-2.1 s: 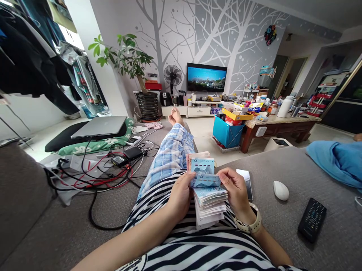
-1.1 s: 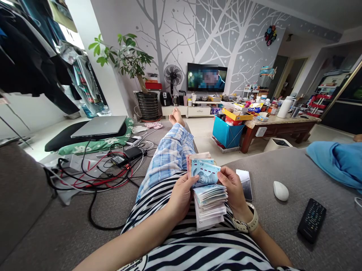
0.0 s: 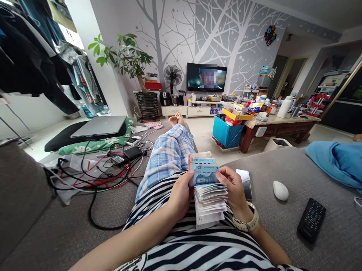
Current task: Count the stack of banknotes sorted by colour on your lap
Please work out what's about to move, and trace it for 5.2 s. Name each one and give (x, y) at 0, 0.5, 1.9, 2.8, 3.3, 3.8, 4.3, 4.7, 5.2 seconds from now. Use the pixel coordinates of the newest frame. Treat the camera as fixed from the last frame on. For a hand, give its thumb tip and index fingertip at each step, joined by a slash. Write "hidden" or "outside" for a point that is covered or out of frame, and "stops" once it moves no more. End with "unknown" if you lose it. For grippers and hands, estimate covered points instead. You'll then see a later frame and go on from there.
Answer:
right hand: (216, 173)/(217, 180) (215, 175)/(215, 181) (219, 178)/(215, 184) (213, 168)/(219, 178) (214, 167)/(217, 175) (214, 169)/(218, 176) (216, 174)/(214, 177) (219, 181)/(214, 187) (215, 174)/(219, 179)

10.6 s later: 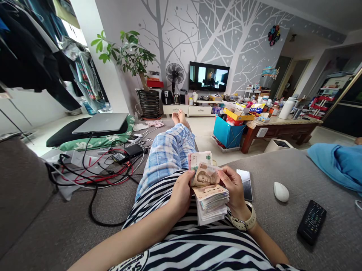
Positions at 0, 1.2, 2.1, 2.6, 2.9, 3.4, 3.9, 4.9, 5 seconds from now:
left hand: (195, 171)/(199, 172) (199, 171)/(202, 168) (196, 170)/(199, 173) (196, 170)/(199, 174) (196, 170)/(200, 173) (196, 171)/(199, 174) (197, 171)/(198, 174) (203, 174)/(204, 174) (204, 175)/(204, 174)

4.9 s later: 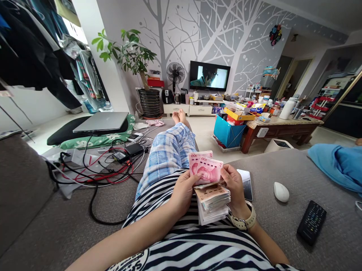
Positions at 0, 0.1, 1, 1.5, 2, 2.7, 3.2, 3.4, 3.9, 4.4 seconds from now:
left hand: (204, 174)/(204, 173) (205, 174)/(204, 173) (195, 172)/(199, 174) (197, 173)/(200, 175) (199, 171)/(201, 173) (201, 172)/(203, 173) (196, 172)/(200, 175) stops
right hand: (220, 168)/(220, 175) (219, 169)/(220, 177) (219, 172)/(219, 180) (220, 173)/(219, 181) (226, 170)/(221, 183) (219, 169)/(221, 179) (219, 170)/(218, 179) stops

